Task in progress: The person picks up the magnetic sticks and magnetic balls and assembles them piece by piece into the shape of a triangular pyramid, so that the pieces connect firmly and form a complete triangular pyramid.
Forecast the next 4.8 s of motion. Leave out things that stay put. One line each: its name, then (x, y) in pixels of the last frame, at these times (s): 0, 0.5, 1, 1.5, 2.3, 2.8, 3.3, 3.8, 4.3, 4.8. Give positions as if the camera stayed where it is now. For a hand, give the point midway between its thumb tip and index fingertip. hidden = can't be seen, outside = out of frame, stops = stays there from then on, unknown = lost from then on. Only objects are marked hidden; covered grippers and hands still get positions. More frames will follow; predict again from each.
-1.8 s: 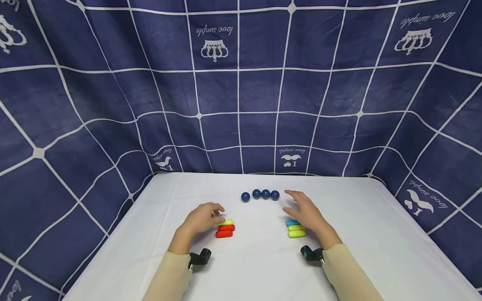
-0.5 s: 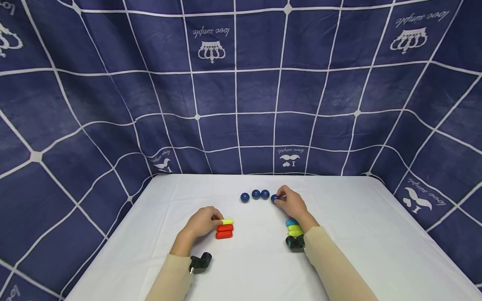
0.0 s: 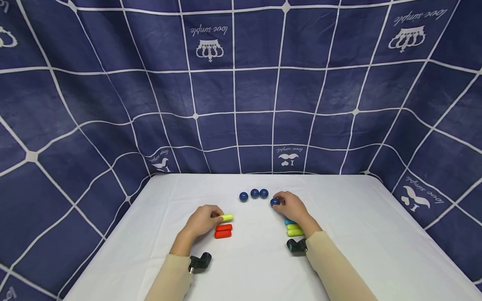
yellow magnetic stick: (226, 217) (236, 210) (245, 210) (248, 212) (249, 217) (248, 217) (248, 216) (248, 216) stops
dark blue magnetic ball: (275, 202) (269, 205) (264, 207) (259, 209) stops
light blue magnetic stick: (290, 222) (290, 222) (290, 222) (290, 222) (290, 222) (290, 222) (289, 221) (284, 216) (272, 210) (267, 212)
left hand: (219, 221) (231, 214) (241, 213) (243, 216) (246, 221) stops
right hand: (271, 204) (266, 207) (260, 209) (255, 211) (258, 210) (281, 213) (288, 224) (282, 218) (270, 214) (264, 214)

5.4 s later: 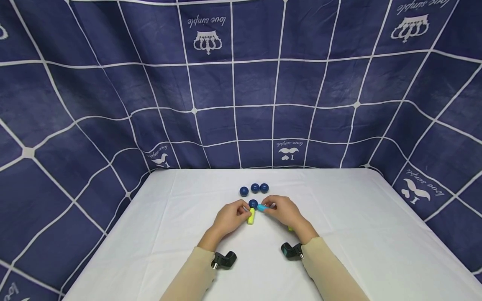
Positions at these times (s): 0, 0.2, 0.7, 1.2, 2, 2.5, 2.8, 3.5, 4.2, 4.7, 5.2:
dark blue magnetic ball: (264, 188) (264, 188) (264, 188) (264, 188) (264, 188) (265, 190) (268, 193) (270, 194) (269, 198) (269, 201) (269, 203)
right hand: (259, 210) (259, 210) (258, 209) (258, 207) (263, 187) (263, 191) (266, 193) (268, 195) (266, 199) stops

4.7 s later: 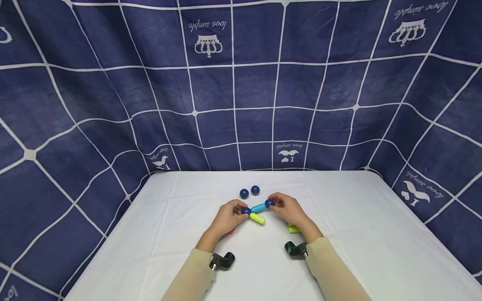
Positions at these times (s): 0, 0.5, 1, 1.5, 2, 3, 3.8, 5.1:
dark blue magnetic ball: (255, 190) (255, 190) (255, 190) (255, 190) (256, 193) (263, 193) (272, 220) (272, 219)
right hand: (267, 205) (267, 203) (262, 191) (251, 188) (250, 194) (259, 194) (268, 224) (282, 221)

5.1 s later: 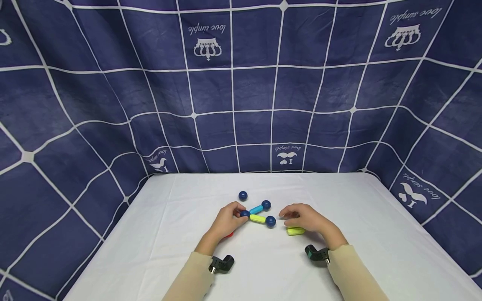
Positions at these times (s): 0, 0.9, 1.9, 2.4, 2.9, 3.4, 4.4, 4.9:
yellow magnetic stick: hidden (292, 225) (280, 207) (270, 207) (269, 210) (268, 214) stops
right hand: (281, 223) (289, 228) (277, 205) (268, 204) (267, 208) (266, 211) (270, 211) (283, 221)

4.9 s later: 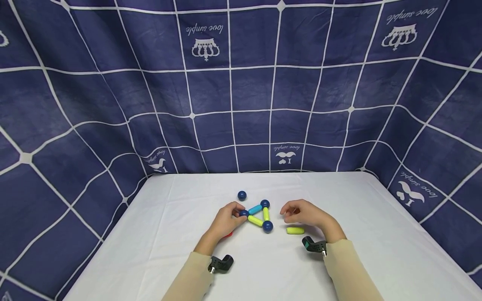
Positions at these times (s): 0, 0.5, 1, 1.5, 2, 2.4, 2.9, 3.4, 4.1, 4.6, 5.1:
dark blue magnetic ball: (264, 204) (264, 204) (264, 204) (267, 206) (270, 210) (270, 212) (270, 213) (270, 213) (272, 214) (271, 216) (271, 219)
dark blue magnetic ball: (267, 226) (267, 226) (267, 226) (266, 228) (263, 232) (262, 234) (261, 234) (261, 234) (257, 231) (251, 229) (249, 230)
yellow magnetic stick: (266, 214) (266, 214) (266, 214) (267, 216) (267, 220) (267, 222) (267, 222) (267, 222) (266, 223) (262, 223) (262, 225)
yellow magnetic stick: (295, 230) (295, 230) (294, 231) (286, 217) (279, 205) (273, 203) (271, 204) (271, 205) (274, 205) (274, 208) (273, 210)
left hand: (243, 216) (243, 216) (243, 216) (243, 216) (243, 215) (243, 215) (243, 215) (243, 215) (237, 213) (226, 229) (225, 225)
right hand: (282, 220) (288, 232) (287, 234) (280, 217) (275, 203) (271, 201) (269, 202) (267, 210) (271, 214) (270, 216) (270, 219)

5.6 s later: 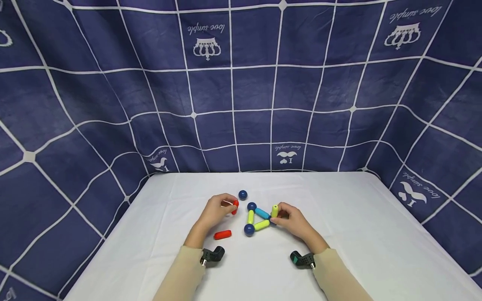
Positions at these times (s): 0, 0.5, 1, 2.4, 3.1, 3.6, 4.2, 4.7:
red magnetic stick: (235, 207) (246, 200) (251, 197) (255, 196) stops
red magnetic stick: (222, 235) (222, 235) (222, 235) (222, 235) (225, 231) (235, 218) (245, 214) (246, 216)
left hand: (234, 206) (244, 198) (249, 196) (232, 225) (226, 233) (234, 217) (241, 212) (244, 217)

